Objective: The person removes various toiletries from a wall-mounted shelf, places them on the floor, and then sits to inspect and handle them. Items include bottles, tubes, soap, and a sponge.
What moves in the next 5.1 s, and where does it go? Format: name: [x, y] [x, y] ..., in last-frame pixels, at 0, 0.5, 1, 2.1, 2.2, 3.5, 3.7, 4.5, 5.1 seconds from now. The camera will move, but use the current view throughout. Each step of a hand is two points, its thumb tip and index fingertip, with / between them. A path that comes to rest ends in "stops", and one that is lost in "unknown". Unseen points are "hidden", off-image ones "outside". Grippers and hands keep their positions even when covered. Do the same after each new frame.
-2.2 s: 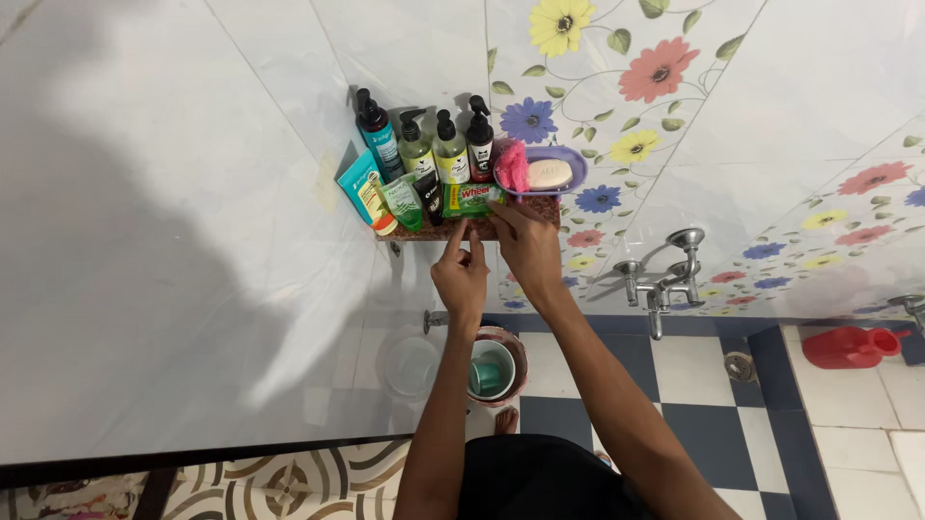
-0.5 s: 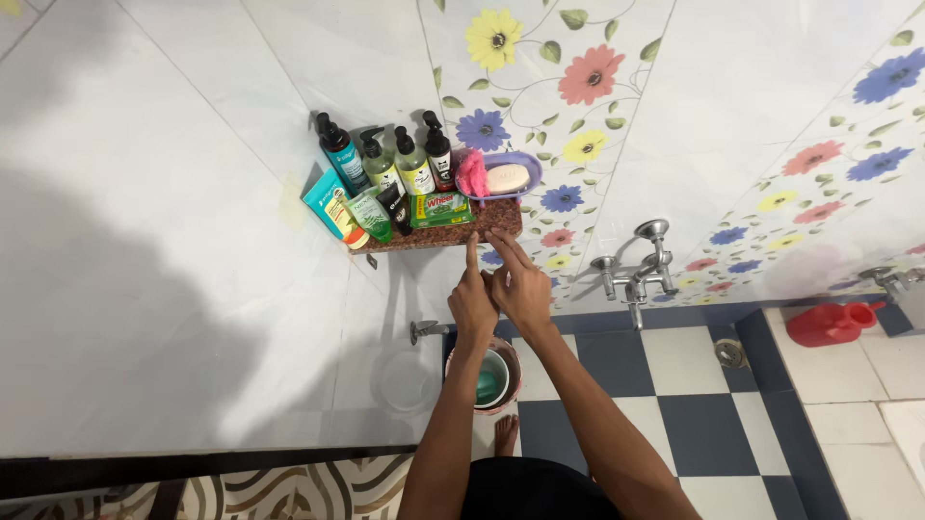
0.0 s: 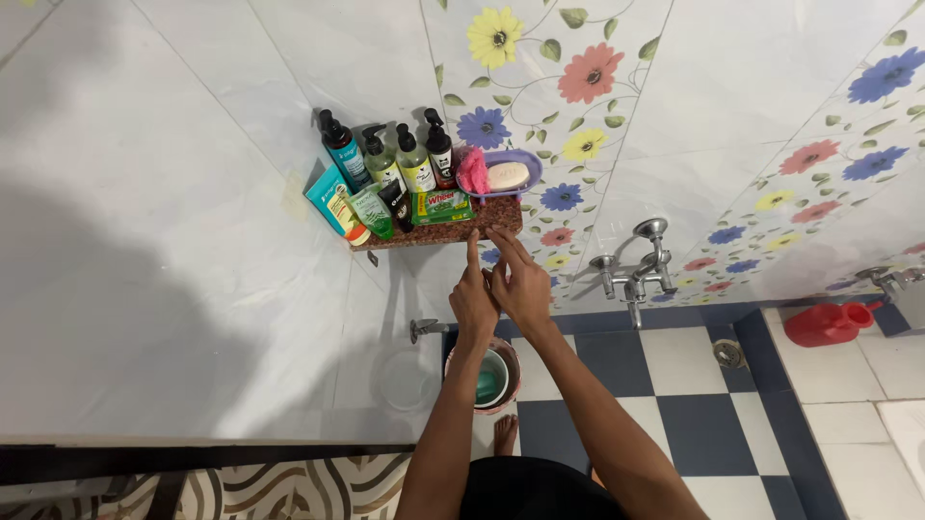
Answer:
purple soap dish with soap and pink sponge: [500, 173] [498, 175] [517, 179] [511, 204] [512, 205] [494, 196] stops
left hand: [498, 277]/[471, 234] [490, 274]/[468, 233] [497, 268]/[475, 235] [488, 204]/[485, 223] [492, 206]/[489, 228] [499, 272]/[476, 232] [508, 273]/[478, 234] [515, 283]/[504, 256] [598, 443]/[604, 433]
right hand: [500, 260]/[491, 233] [544, 165]/[540, 185] [552, 190]/[542, 200] [543, 226]/[535, 218] [545, 228]/[536, 221] [521, 265]/[525, 223] [516, 269]/[526, 225] [520, 295]/[524, 254] [627, 487]/[633, 475]

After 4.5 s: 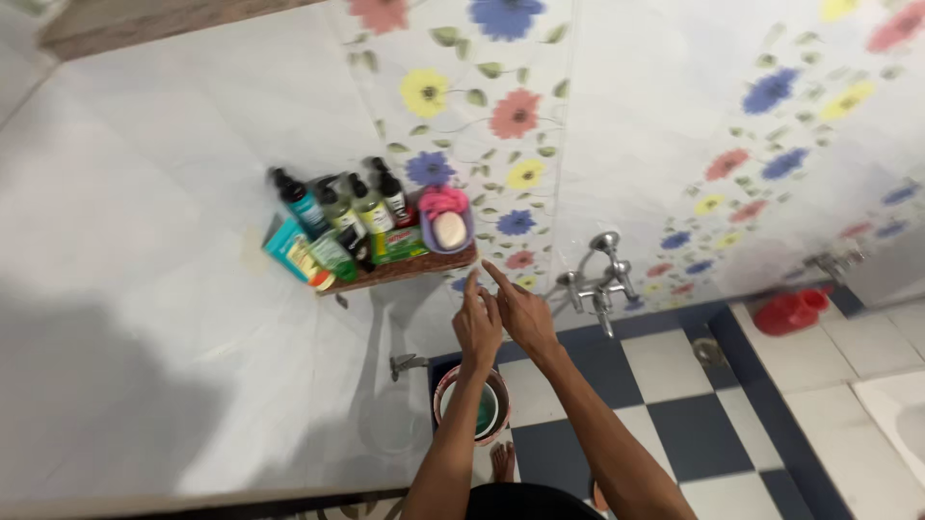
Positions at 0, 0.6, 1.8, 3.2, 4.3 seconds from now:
orange scrub brush with blue soap: [598, 498] [598, 498] [553, 501] [629, 423] [477, 180]
left hand: [488, 289]/[473, 265] [598, 431]/[602, 421] [554, 485]/[560, 479] [593, 416]/[594, 383] [325, 319]/[272, 146]
right hand: [495, 300]/[491, 261] [632, 468]/[636, 457] [556, 507]/[563, 510] [644, 470]/[687, 421] [381, 251]/[555, 68]

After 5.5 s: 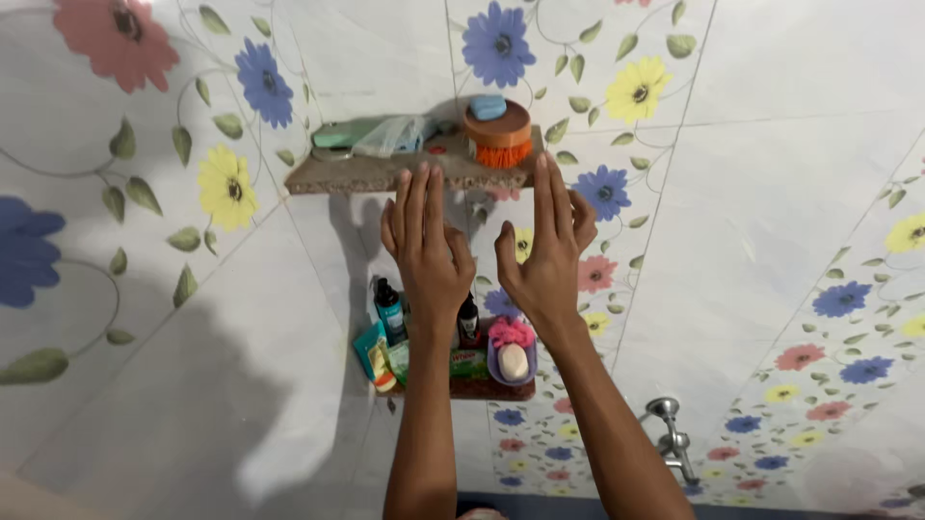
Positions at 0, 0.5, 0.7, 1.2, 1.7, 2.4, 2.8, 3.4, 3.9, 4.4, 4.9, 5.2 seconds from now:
light green tube: [399, 361] [399, 361] [399, 361] [399, 361] [399, 361] [399, 361] [399, 361] [399, 361] [399, 361] [399, 361] [441, 356] [425, 358]
left hand: [444, 225]/[434, 172] [452, 241]/[439, 179] [446, 240]/[435, 176] [467, 306]/[447, 264] [495, 380]/[490, 372] [509, 400]/[507, 355] [510, 394]/[505, 355] [508, 393]/[505, 354] [508, 389]/[504, 354] [460, 366]/[455, 345] [428, 356]/[420, 338] [411, 356]/[407, 346]
right hand: [510, 226]/[542, 159] [533, 245]/[541, 175] [533, 234]/[551, 165] [575, 311]/[595, 259] [577, 403]/[574, 385] [551, 381]/[547, 354] [533, 385]/[545, 354] [533, 388]/[545, 356] [557, 357]/[562, 338] [577, 357]/[580, 342] [463, 367]/[480, 328] [485, 346]/[488, 333]

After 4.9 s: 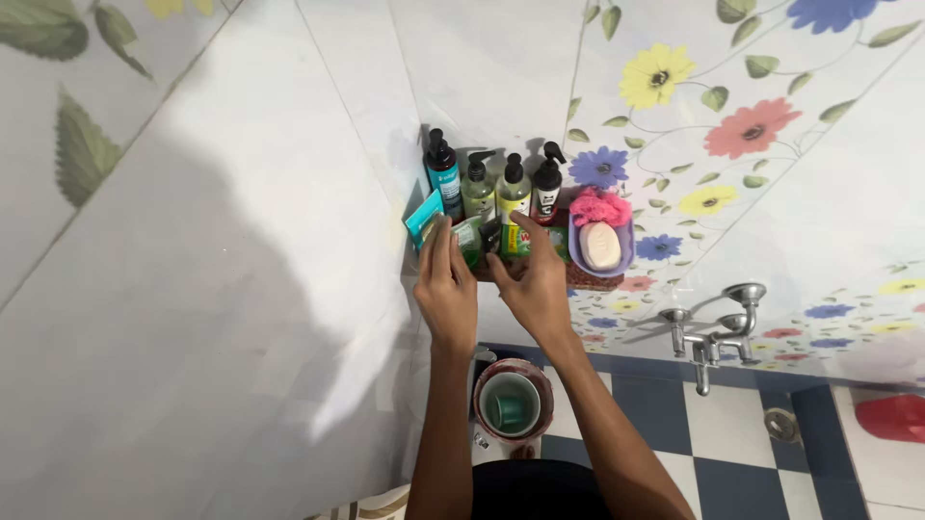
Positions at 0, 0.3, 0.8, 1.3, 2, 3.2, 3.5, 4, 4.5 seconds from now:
purple soap dish with soap and pink sponge: [600, 237] [600, 237] [600, 237] [547, 233] [514, 308] [485, 309] [509, 301] [586, 251] [582, 258]
green Wheel soap packet: [529, 240] [529, 240] [529, 240] [529, 240] [529, 240] [498, 240] [545, 243] [718, 249] [658, 246]
light green tube: [467, 241] [446, 241] [507, 261] [674, 221] [558, 204] [540, 184] stops
left hand: [453, 238]/[445, 216] [434, 235]/[430, 224] [480, 246]/[480, 234] [527, 253]/[539, 297] [481, 333]/[486, 375] [453, 338]/[458, 374] [473, 325]/[478, 361] [554, 278]/[561, 313] [540, 269]/[546, 320]
right hand: [492, 254]/[516, 212] [521, 233]/[526, 217] [506, 270]/[505, 251] [666, 219]/[669, 224] [561, 203]/[566, 200] [506, 268]/[516, 225] [556, 271]/[566, 233] [725, 278]/[750, 246] [664, 273]/[687, 237]

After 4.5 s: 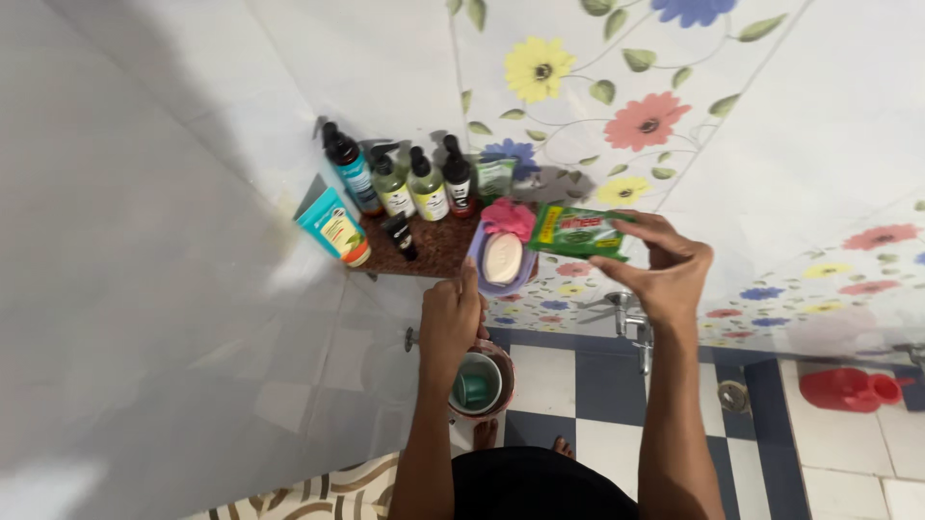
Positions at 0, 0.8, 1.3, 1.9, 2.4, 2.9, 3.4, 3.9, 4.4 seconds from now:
purple soap dish with soap and pink sponge: [503, 250] [463, 236] stops
green Wheel soap packet: [578, 233] [380, 261] [395, 245] [378, 224] [379, 228] [371, 241] stops
small black tube: [400, 235] [400, 235] [375, 241] [353, 258] [375, 248] [426, 240] [545, 196] [542, 236] [609, 228]
teal tube with orange base: [334, 227] [334, 227] [334, 227] [334, 227] [334, 227] [334, 227] [288, 233] [365, 259] [543, 232]
left hand: [470, 260]/[483, 312] [365, 272]/[382, 284] [357, 253]/[343, 249] [333, 274]/[320, 271] [355, 268]/[343, 259] [398, 260]/[390, 248] [271, 224]/[251, 215] [330, 231]/[331, 233] [430, 225]/[439, 247]
right hand: [595, 258]/[615, 219] [399, 286]/[406, 258] [404, 264]/[413, 228] [383, 237]/[395, 203] [400, 247]/[398, 212] [397, 280]/[393, 251] [488, 240]/[489, 219] [485, 265]/[482, 249] [538, 229]/[543, 239]

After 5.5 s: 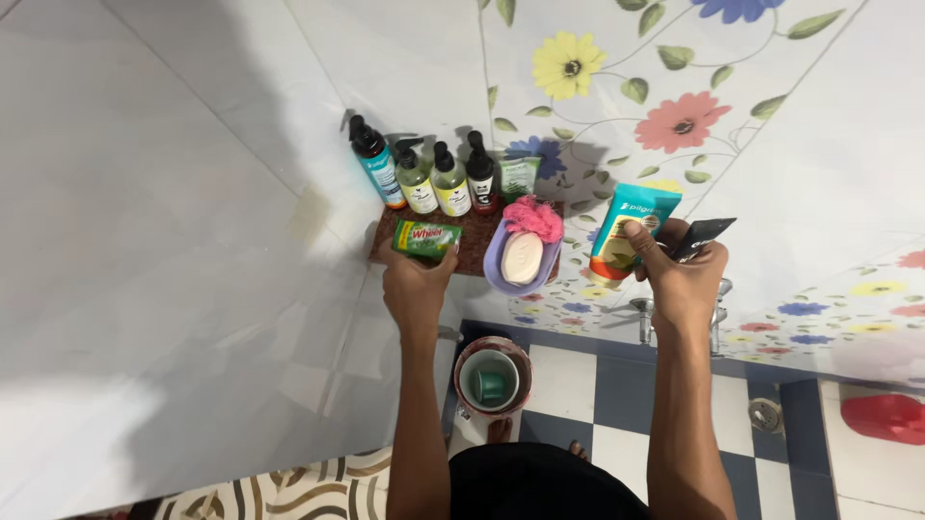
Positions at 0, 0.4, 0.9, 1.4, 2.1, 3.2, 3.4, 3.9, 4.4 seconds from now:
green Wheel soap packet: [426, 240] [407, 228] [405, 225] [404, 223] [404, 223] [404, 223] [404, 223] hidden hidden
small black tube: [699, 237] [696, 237] [689, 237] [502, 219] [391, 202] [409, 231] stops
teal tube with orange base: [632, 231] [628, 231] [617, 231] [435, 235] [334, 232] [333, 229] [338, 228] [345, 233] [350, 225]
left hand: [456, 249]/[397, 242] [431, 238]/[374, 222] [432, 238]/[373, 219] [404, 270]/[388, 252] [382, 256]/[369, 259] [377, 259]/[366, 251] [383, 259]/[365, 250] [392, 261]/[374, 257] [397, 260]/[360, 249]
right hand: [631, 224]/[635, 230] [627, 223]/[633, 231] [621, 225]/[629, 235] [451, 230]/[466, 244] [357, 223]/[364, 225] [403, 241]/[407, 225] [399, 242]/[411, 238] [390, 250]/[400, 233] [396, 255]/[403, 233]

